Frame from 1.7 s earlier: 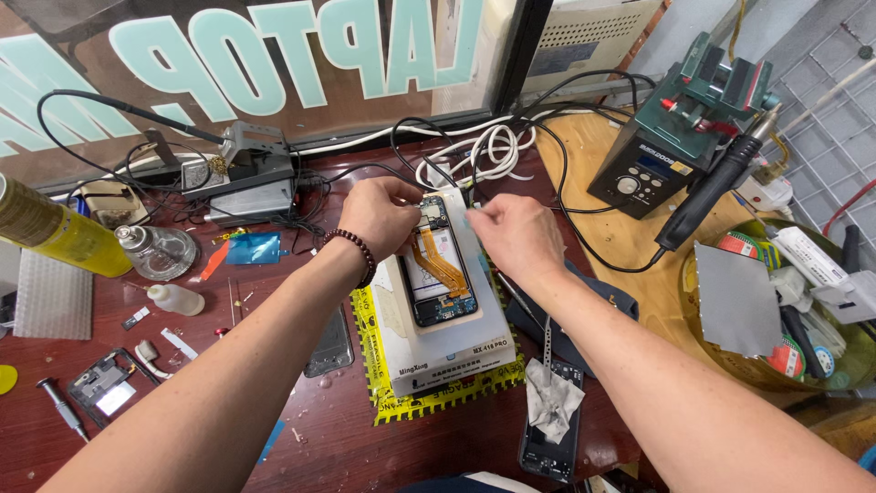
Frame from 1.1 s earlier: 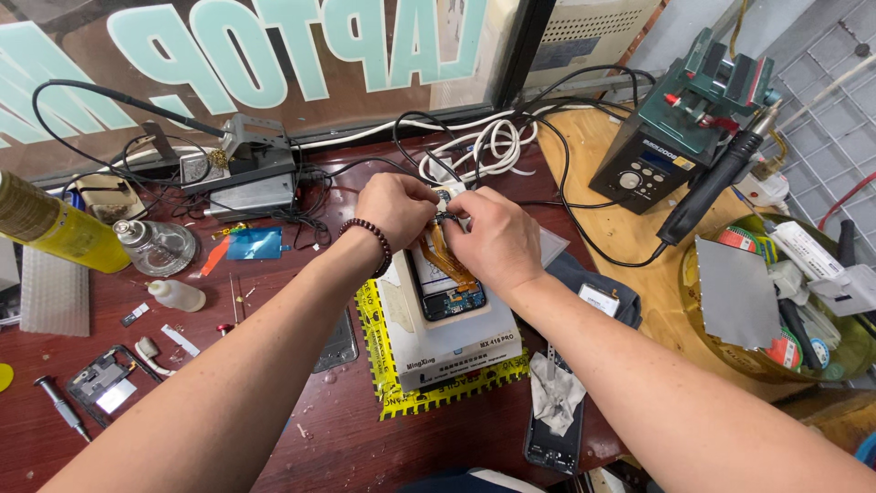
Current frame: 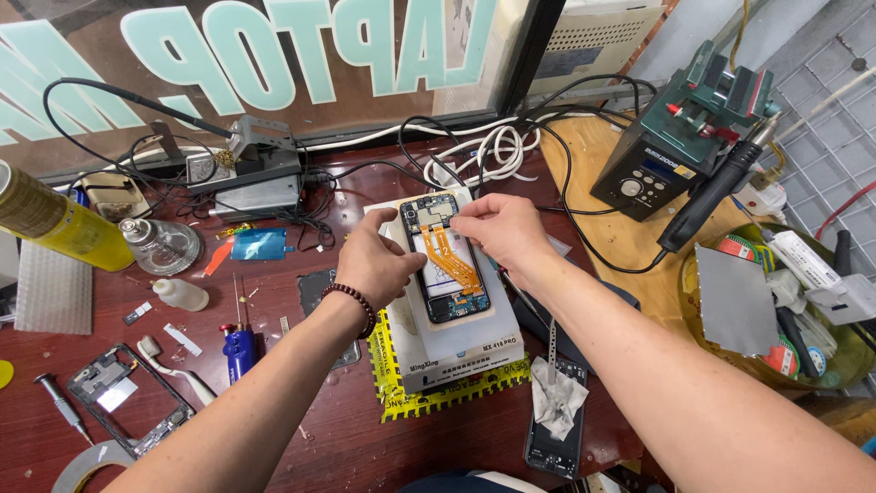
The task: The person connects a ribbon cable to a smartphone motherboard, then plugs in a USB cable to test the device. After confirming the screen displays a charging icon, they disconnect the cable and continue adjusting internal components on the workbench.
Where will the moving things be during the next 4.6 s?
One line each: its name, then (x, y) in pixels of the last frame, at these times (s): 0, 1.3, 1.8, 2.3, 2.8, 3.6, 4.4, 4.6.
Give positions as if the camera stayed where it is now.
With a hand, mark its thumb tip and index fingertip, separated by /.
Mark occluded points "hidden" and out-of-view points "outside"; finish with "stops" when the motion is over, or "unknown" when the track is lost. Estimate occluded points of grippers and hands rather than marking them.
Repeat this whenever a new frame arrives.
left hand: (423, 261)/(397, 214) (430, 293)/(414, 233) (424, 301)/(412, 235) (408, 292)/(410, 265) (412, 252)/(385, 235) (448, 250)/(381, 206) (420, 228)/(370, 203) (426, 230)/(371, 199)

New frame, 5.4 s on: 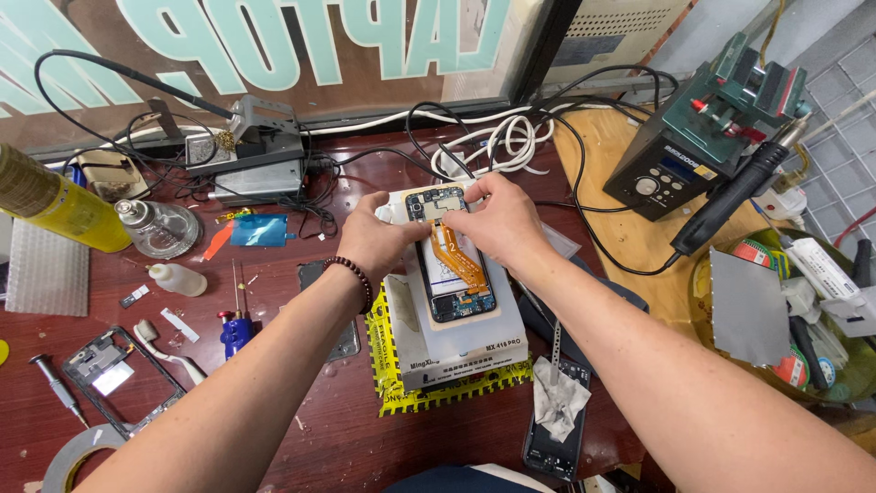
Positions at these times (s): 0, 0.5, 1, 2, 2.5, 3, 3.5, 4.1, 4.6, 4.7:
left hand: (427, 230)/(384, 197) (428, 225)/(391, 198) (419, 221)/(389, 200) (435, 232)/(389, 203) (424, 224)/(390, 203) (424, 224)/(390, 203) (436, 213)/(381, 194) (451, 213)/(383, 180) stops

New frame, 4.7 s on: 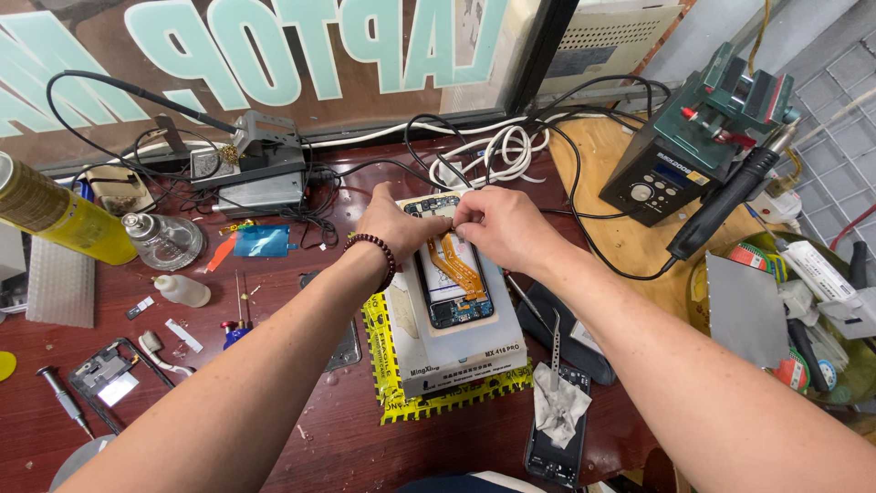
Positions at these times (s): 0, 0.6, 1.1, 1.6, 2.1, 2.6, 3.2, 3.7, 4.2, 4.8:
opened smartphone with orange ribbon cables: (450, 263) (447, 262) (448, 263) (449, 263) (448, 262) (445, 264) (450, 257) (447, 251) (445, 233) (386, 178)
left hand: (450, 224)/(385, 187) (439, 226)/(380, 189) (448, 227)/(383, 189) (447, 227)/(389, 192) (444, 226)/(383, 193) (442, 229)/(382, 190) (411, 263)/(408, 249) (430, 257)/(402, 225) (436, 238)/(441, 228) (372, 207)/(387, 204)
right hand: (461, 231)/(462, 224) (461, 232)/(460, 228) (460, 233)/(468, 225) (457, 231)/(463, 222) (455, 230)/(461, 223) (454, 232)/(460, 225) (458, 250)/(478, 233) (451, 242)/(463, 247) (471, 206)/(458, 212) (409, 198)/(400, 199)

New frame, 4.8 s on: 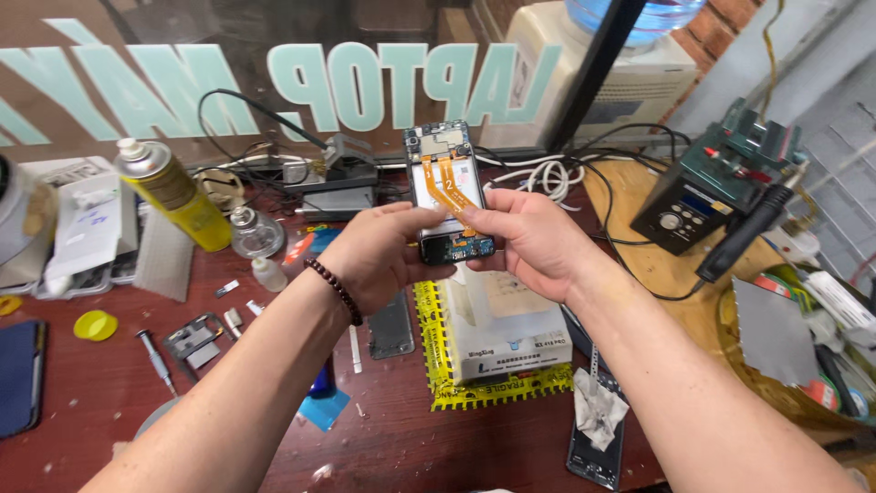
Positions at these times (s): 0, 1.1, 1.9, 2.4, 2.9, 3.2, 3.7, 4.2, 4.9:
opened smartphone with orange ribbon cables: (449, 192) (16, 300) outside outside outside outside outside outside outside
left hand: (434, 216)/(445, 216) outside/(1, 293) outside outside outside outside outside outside outside
right hand: (468, 209)/(458, 211) (67, 331)/(53, 314) outside outside outside outside outside outside outside

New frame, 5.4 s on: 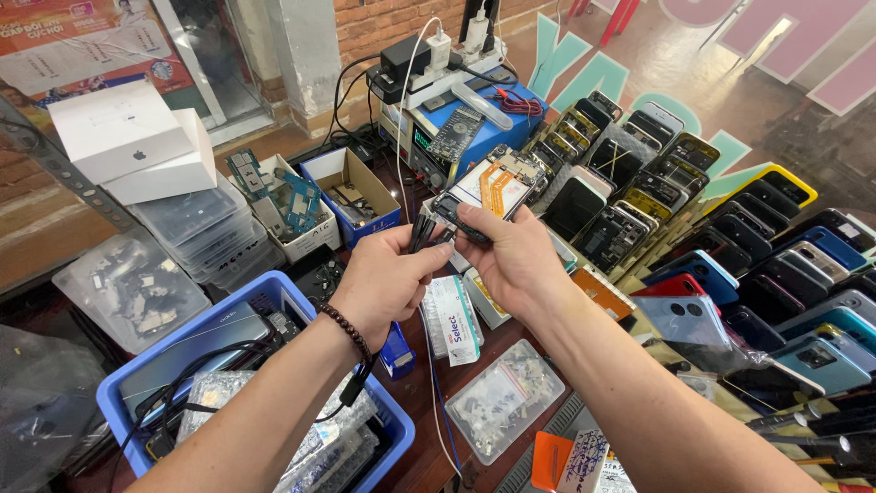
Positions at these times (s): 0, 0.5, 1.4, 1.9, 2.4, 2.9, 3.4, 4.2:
opened smartphone with orange ribbon cables: (490, 190) (490, 191) (487, 196) (446, 216) (395, 226) (357, 253) (329, 239) (334, 260)
black multi-head USB cable: (367, 367) (358, 375) (417, 248) (378, 390) (400, 395) (385, 428) (366, 439) (376, 422)
left hand: (448, 248)/(449, 247) (447, 251)/(450, 255) (448, 259)/(451, 257) (405, 204)/(418, 225) (385, 238)/(389, 231) (345, 247)/(354, 234) (353, 232)/(317, 216) (301, 226)/(318, 222)
right hand: (468, 207)/(473, 195) (463, 214)/(477, 197) (458, 221)/(473, 201) (428, 254)/(436, 222) (419, 254)/(407, 250) (389, 269)/(383, 270) (345, 277)/(338, 277) (375, 268)/(362, 271)

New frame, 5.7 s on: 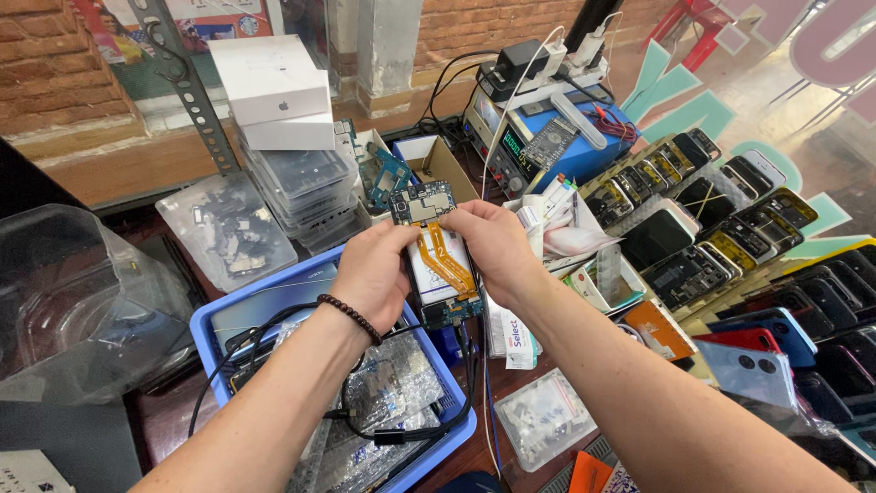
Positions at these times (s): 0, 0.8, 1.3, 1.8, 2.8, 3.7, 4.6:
opened smartphone with orange ribbon cables: (437, 253) (433, 260) (427, 257) (407, 243) (403, 223) (374, 207) (375, 209)
black multi-head USB cable: (445, 422) (442, 428) (441, 425) (437, 412) (432, 396) (435, 379) (440, 380)
left hand: (411, 226)/(419, 226) (419, 226)/(424, 225) (417, 224)/(417, 217) (392, 215)/(390, 209) (431, 257)/(424, 241) (408, 238)/(407, 224) (411, 244)/(409, 230)
right hand: (445, 217)/(443, 216) (435, 226)/(438, 228) (438, 222)/(432, 222) (442, 230)/(431, 233) (445, 253)/(441, 254) (442, 234)/(444, 249) (422, 275)/(432, 266)

